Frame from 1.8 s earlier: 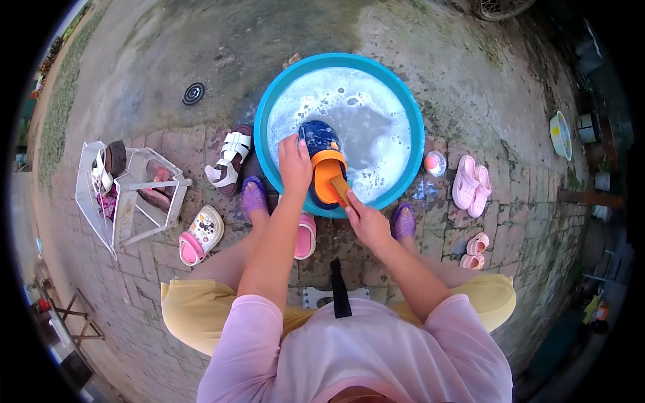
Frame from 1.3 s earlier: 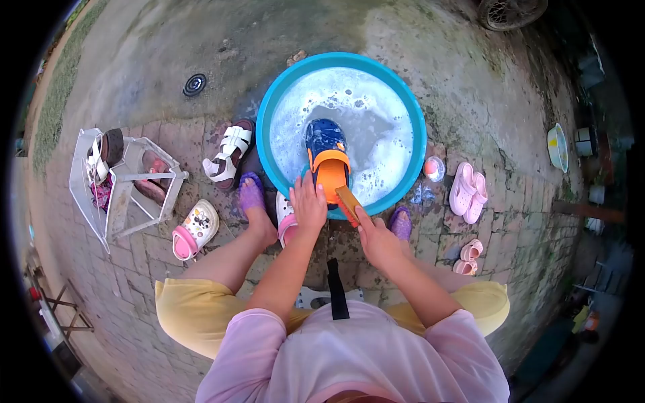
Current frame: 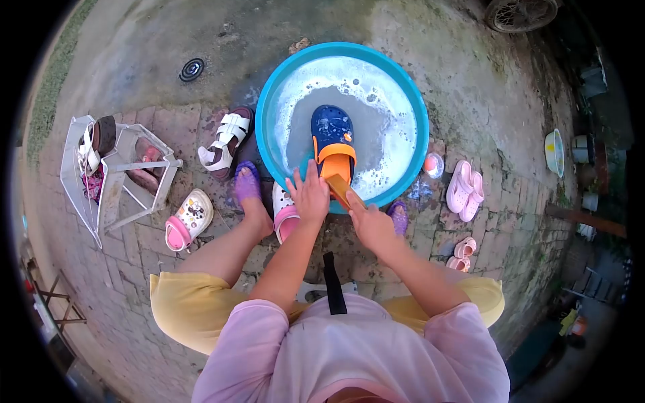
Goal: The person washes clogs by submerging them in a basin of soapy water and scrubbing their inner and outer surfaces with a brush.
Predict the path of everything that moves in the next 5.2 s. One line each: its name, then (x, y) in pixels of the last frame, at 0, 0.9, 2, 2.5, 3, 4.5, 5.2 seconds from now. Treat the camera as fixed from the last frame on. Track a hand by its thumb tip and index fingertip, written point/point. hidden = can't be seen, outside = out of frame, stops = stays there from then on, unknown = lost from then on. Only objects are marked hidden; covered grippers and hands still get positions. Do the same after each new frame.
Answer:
navy clog with orange strap: (334, 148) (350, 157) (330, 155) (328, 154) (329, 153) (327, 151) (326, 149)
wooden scrub brush: (341, 191) (355, 206) (338, 166) (338, 168) (344, 176) (343, 166) (339, 163)
left hand: (321, 180)/(309, 161) (327, 179)/(319, 164) (333, 210)/(340, 192) (329, 208)/(336, 190) (332, 205)/(338, 188) stops
right hand: (351, 216)/(351, 195) (369, 226)/(367, 202) (335, 174)/(341, 161) (337, 188)/(343, 177) (353, 202)/(357, 184) (346, 179)/(345, 163) (340, 181)/(341, 165)

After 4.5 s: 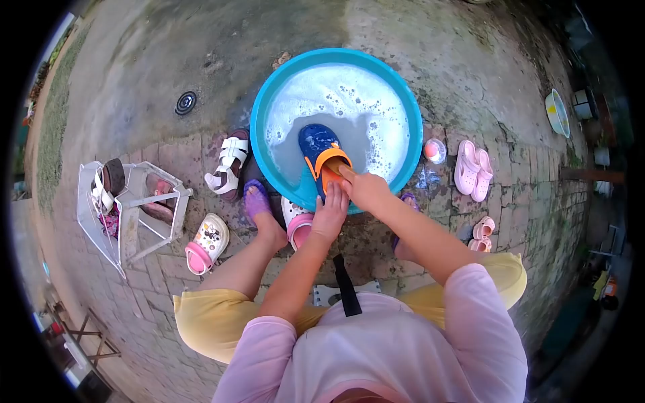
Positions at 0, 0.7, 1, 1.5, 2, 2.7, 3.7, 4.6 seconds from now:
navy clog with orange strap: (324, 157) (322, 155) (322, 154) (320, 151) (321, 149) (329, 153) (345, 160) (347, 145)
wooden scrub brush: (340, 168) (336, 166) (338, 163) hidden hidden (344, 169) (375, 187) (405, 165)
left hand: (338, 208)/(342, 187) (337, 210)/(342, 188) (338, 207)/(342, 187) (339, 207)/(341, 187) (340, 209)/(342, 188) (339, 207)/(344, 184) (348, 174)/(341, 174) (342, 147)/(327, 134)
right hand: (344, 181)/(341, 165) (339, 183)/(338, 168) (336, 171)/(335, 159) (331, 167)/(331, 153) (329, 162)/(334, 153) (352, 185)/(356, 170) (391, 205)/(383, 194) (417, 190)/(402, 177)

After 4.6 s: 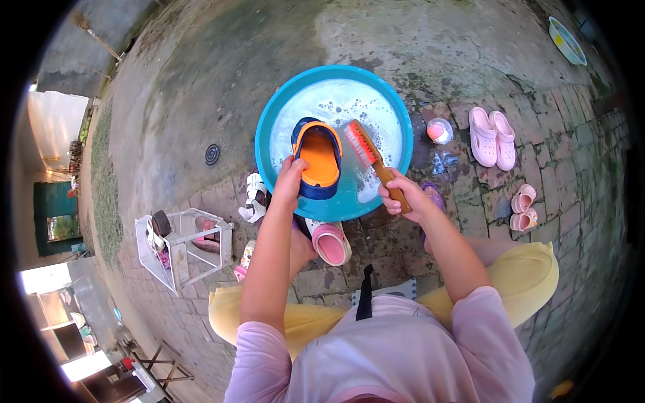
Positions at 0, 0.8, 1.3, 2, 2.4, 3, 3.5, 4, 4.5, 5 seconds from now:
navy clog with orange strap: (317, 158) (323, 186) (332, 177) (299, 149) (301, 136) (309, 118) (305, 117) (298, 97) (284, 103) (303, 151)
wooden scrub brush: (372, 159) (333, 188) (346, 180) (345, 132) (350, 130) (362, 134) (359, 136) (352, 129) (360, 137) hidden
left hand: (306, 162)/(302, 154) (321, 197)/(312, 181) (332, 195)/(317, 173) (286, 163)/(282, 145) (295, 153)/(287, 151) (297, 147)/(289, 130) (294, 144)/(285, 134) (275, 124)/(269, 106) (281, 124)/(272, 122) (302, 150)/(294, 154)
right hand: (388, 180)/(376, 171) (345, 201)/(348, 197) (346, 183)/(350, 175) (362, 136)/(377, 135) (355, 136)/(356, 122) (359, 138)/(361, 129) (363, 140)/(368, 138) (360, 135)/(365, 132) (366, 141)/(376, 135) (361, 143)/(363, 130)

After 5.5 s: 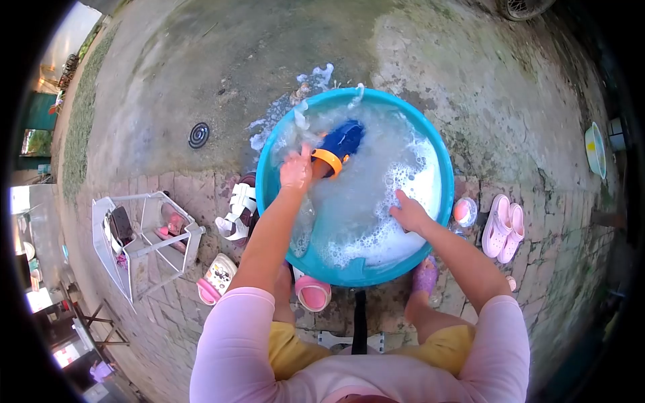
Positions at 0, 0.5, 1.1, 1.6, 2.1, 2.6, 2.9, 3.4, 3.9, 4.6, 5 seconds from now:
navy clog with orange strap: (336, 149) (334, 138) (337, 136) (335, 121) (347, 149) (335, 162) (328, 172) (286, 195) (163, 313) (174, 295) (216, 324)
wooden scrub brush: hidden hidden (384, 179) hidden hidden hidden hidden hidden (361, 155) stops
left hand: (307, 161)/(303, 149) (308, 185)/(304, 173) (313, 164)/(303, 146) (340, 167)/(332, 145) (331, 176)/(309, 128) (325, 193)/(298, 142) (300, 201)/(323, 194) (243, 185)/(277, 176) (102, 295)/(113, 303) (153, 304)/(151, 299) (209, 338)/(208, 331)
right hand: (393, 209)/(397, 190) (394, 213)/(398, 198) (395, 211)/(402, 195) (365, 189)/(378, 144) (361, 193)/(368, 165) (353, 204)/(365, 174) (370, 198)/(372, 165) (372, 212)/(338, 212) (356, 311)/(343, 275) (268, 307)/(243, 282) (293, 281)/(274, 255)

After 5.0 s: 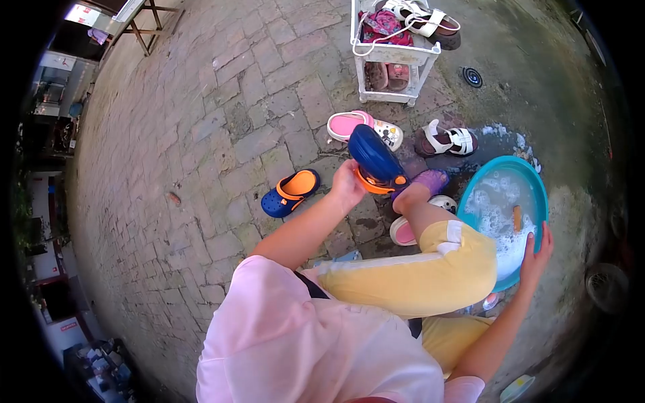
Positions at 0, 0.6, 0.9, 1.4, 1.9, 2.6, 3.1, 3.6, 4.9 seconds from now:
navy clog with orange strap: (377, 160) (370, 154) (313, 139) (276, 156) (275, 161) stops
white and pink clog with charms: (363, 129) (363, 129) (363, 129) (363, 129) (363, 129) (373, 132) (368, 131) (369, 131) (503, 188)
white and pink clog with charms: (420, 222) (420, 222) (420, 222) (420, 222) (420, 222) (420, 222) (420, 222) (420, 222) (487, 241)
left hand: (357, 158)/(368, 155) (345, 139)/(357, 134) (302, 122)/(301, 102) (274, 159)/(272, 158) (321, 153)/(320, 150) (359, 129)/(348, 118) (338, 136)/(332, 129) (365, 136)/(355, 130) (511, 189)/(504, 178)
right hand: (534, 236)/(545, 223) (530, 242)/(540, 232) (530, 247)/(541, 238) (525, 257)/(536, 249) (487, 253)/(488, 254) (408, 219)/(412, 212) (405, 202)/(407, 202) (408, 200)/(411, 200) (500, 256)/(499, 250)

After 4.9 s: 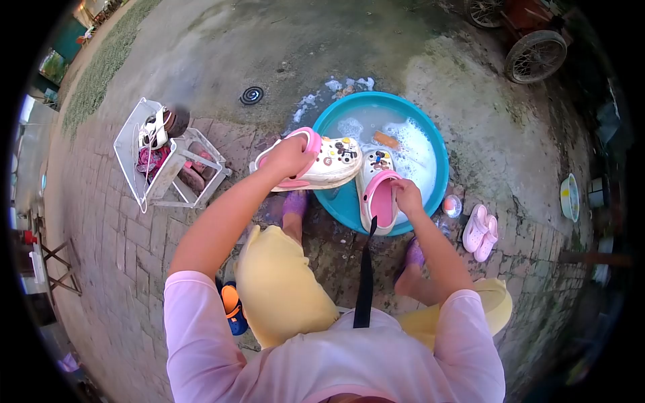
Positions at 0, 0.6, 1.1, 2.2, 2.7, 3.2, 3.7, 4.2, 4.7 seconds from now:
white and pink clog with charms: (310, 161) (354, 145) stops
white and pink clog with charms: (377, 189) (398, 149) stops
left hand: (315, 155)/(304, 154) (329, 128)/(325, 135) (268, 102)/(270, 110) (237, 94)/(233, 100) (236, 112)/(227, 107) (238, 128)/(231, 121) (243, 137)/(238, 128) (219, 162)/(215, 157) (279, 80)/(274, 78)
right hand: (396, 187)/(391, 184) (306, 261)/(307, 250) (290, 334)/(287, 307) (252, 339)/(247, 316) (240, 325)/(241, 297) (242, 339)/(240, 312) (254, 332)/(255, 311) (287, 285)/(285, 286) (329, 254)/(330, 242)

